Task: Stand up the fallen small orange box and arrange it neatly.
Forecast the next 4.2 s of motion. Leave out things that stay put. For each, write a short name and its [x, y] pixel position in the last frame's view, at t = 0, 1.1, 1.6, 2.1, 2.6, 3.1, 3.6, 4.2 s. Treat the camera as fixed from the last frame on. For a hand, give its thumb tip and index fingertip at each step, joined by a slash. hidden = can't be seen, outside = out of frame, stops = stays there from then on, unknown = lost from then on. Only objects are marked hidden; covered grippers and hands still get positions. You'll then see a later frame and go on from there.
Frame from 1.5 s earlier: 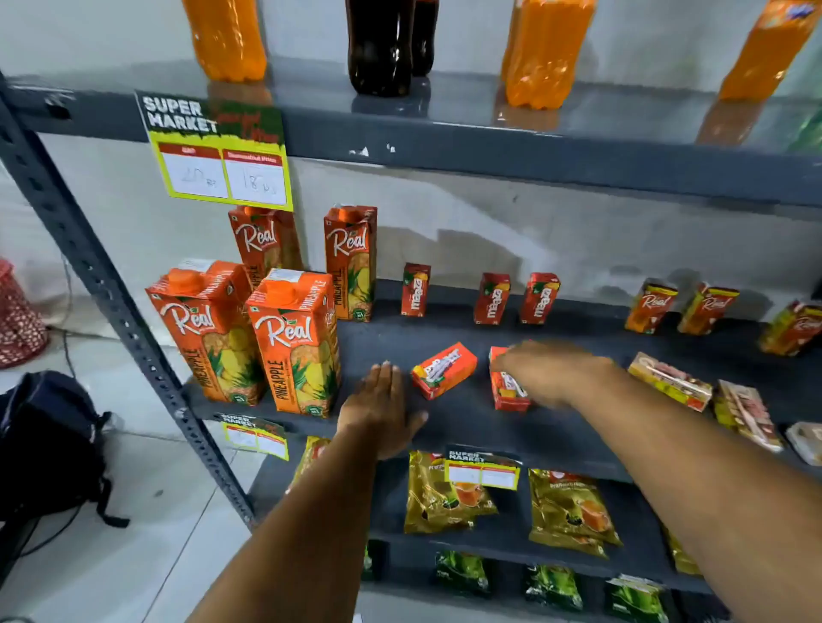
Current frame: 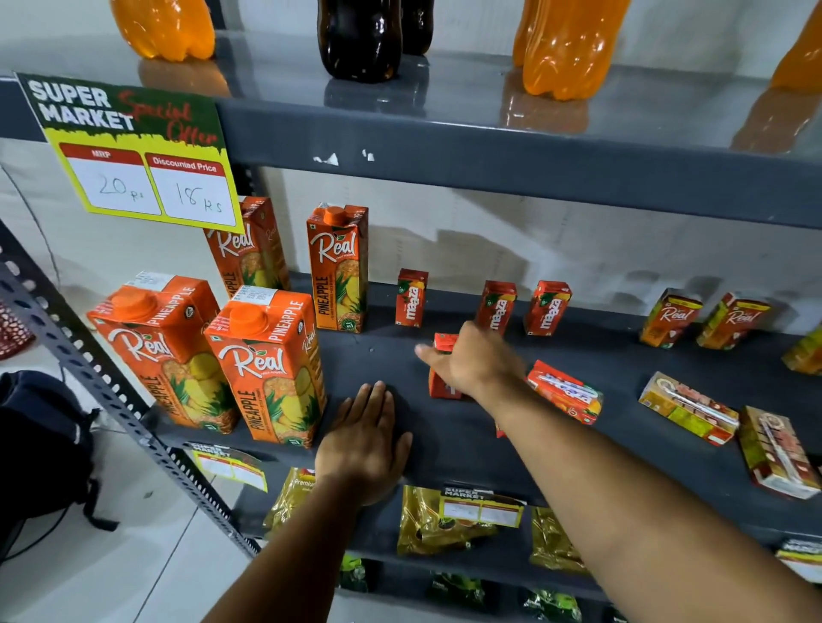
small orange Maaza box: [515, 398] [515, 398] [520, 375] [515, 399] [516, 382] stops
small orange Maaza box: [565, 392] [565, 392] [565, 392] [565, 392] [565, 392] [570, 394] [588, 398] [579, 393]
right hand: [424, 347]/[463, 339] [476, 422]/[534, 409] [534, 385]/[512, 355] [529, 379]/[499, 371] [495, 370]/[544, 359] [572, 424]/[590, 390] [606, 373]/[562, 357] [572, 378]/[591, 341]

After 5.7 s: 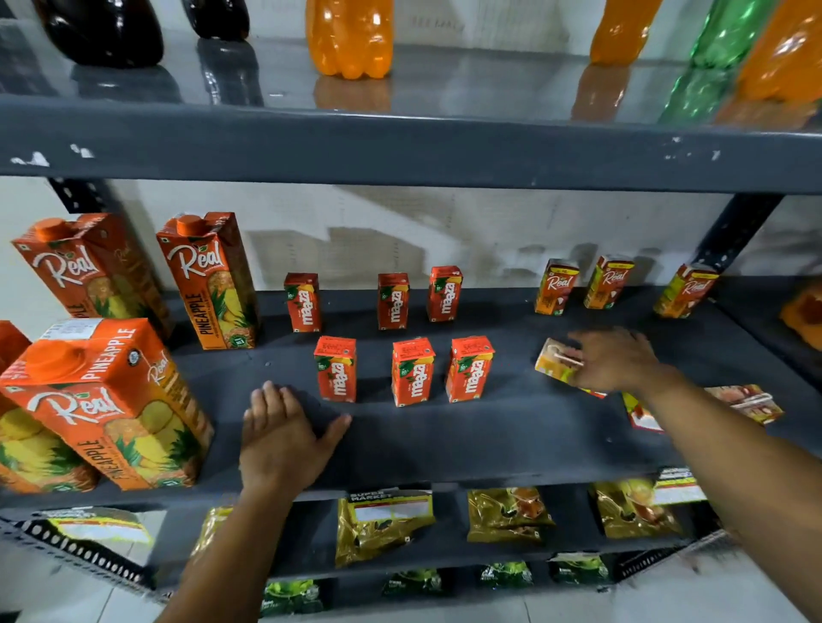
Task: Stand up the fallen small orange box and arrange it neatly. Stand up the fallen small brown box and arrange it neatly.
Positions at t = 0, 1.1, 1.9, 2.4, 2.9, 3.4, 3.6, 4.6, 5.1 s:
small brown Real juice box: [568, 365] [606, 341] [595, 341] stops
small brown Real juice box: [641, 412] [641, 412] [641, 412] [689, 349] [674, 352] [669, 352] stops
small brown Real juice box: [745, 405] [745, 405] [745, 405] [745, 405] [745, 405] [745, 405] [745, 405] [744, 360] [736, 354]
left hand: [347, 414]/[280, 389] [584, 417]/[539, 382] [578, 418]/[534, 382] [580, 409]/[538, 376] [588, 419]/[544, 384] [584, 420]/[540, 385] [583, 420]/[539, 386] [586, 420]/[543, 385] [581, 421]/[536, 387]
right hand: [567, 379]/[568, 341] [611, 332]/[584, 308] [691, 378]/[639, 374] [670, 359]/[670, 324] [650, 333]/[666, 308] [685, 338]/[649, 325] [707, 332]/[664, 303] [757, 347]/[718, 335] [750, 348]/[734, 322]

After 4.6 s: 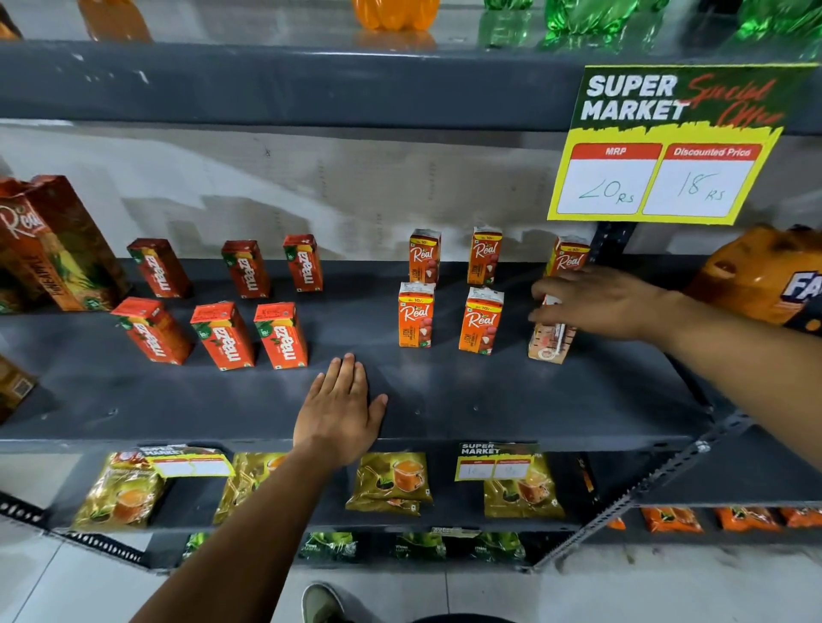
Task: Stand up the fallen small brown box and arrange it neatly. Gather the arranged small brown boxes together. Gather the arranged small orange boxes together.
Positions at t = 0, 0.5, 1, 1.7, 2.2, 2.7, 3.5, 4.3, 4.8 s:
small orange Maaza box: [152, 331] [152, 331] [152, 331] [152, 331] [152, 331] [152, 331] [152, 331] [180, 344] [200, 343]
small orange Maaza box: [224, 335] [224, 335] [224, 335] [224, 335] [224, 335] [224, 335] [224, 335] [224, 335] [196, 333]
small orange Maaza box: [281, 335] [281, 335] [281, 335] [281, 335] [281, 335] [281, 335] [281, 335] [311, 347] [267, 338]
small brown Real juice box: [416, 316] [416, 316] [416, 316] [442, 322] [451, 344] [459, 376] [466, 386] [531, 405] [531, 405]
small brown Real juice box: [480, 321] [480, 321] [480, 321] [479, 327] [491, 348] [502, 379] [509, 386] [564, 413] [564, 413]
small brown Real juice box: [552, 334] [546, 328] [554, 324] [515, 318] [526, 339] [550, 372] [565, 385] [504, 395] hidden
left hand: [380, 392]/[356, 358] [374, 394]/[349, 360] [379, 393]/[351, 356] [454, 353]/[448, 316] [468, 375]/[461, 338] [488, 418]/[463, 372] [495, 432]/[459, 345] [184, 363]/[161, 314] [203, 369]/[206, 337]
right hand: [558, 319]/[528, 308] [548, 321]/[549, 294] [557, 308]/[569, 257] [492, 353]/[493, 311] [489, 381]/[493, 337] [510, 419]/[510, 373] [534, 442]/[567, 329] [293, 379]/[310, 316] [238, 379]/[235, 331]

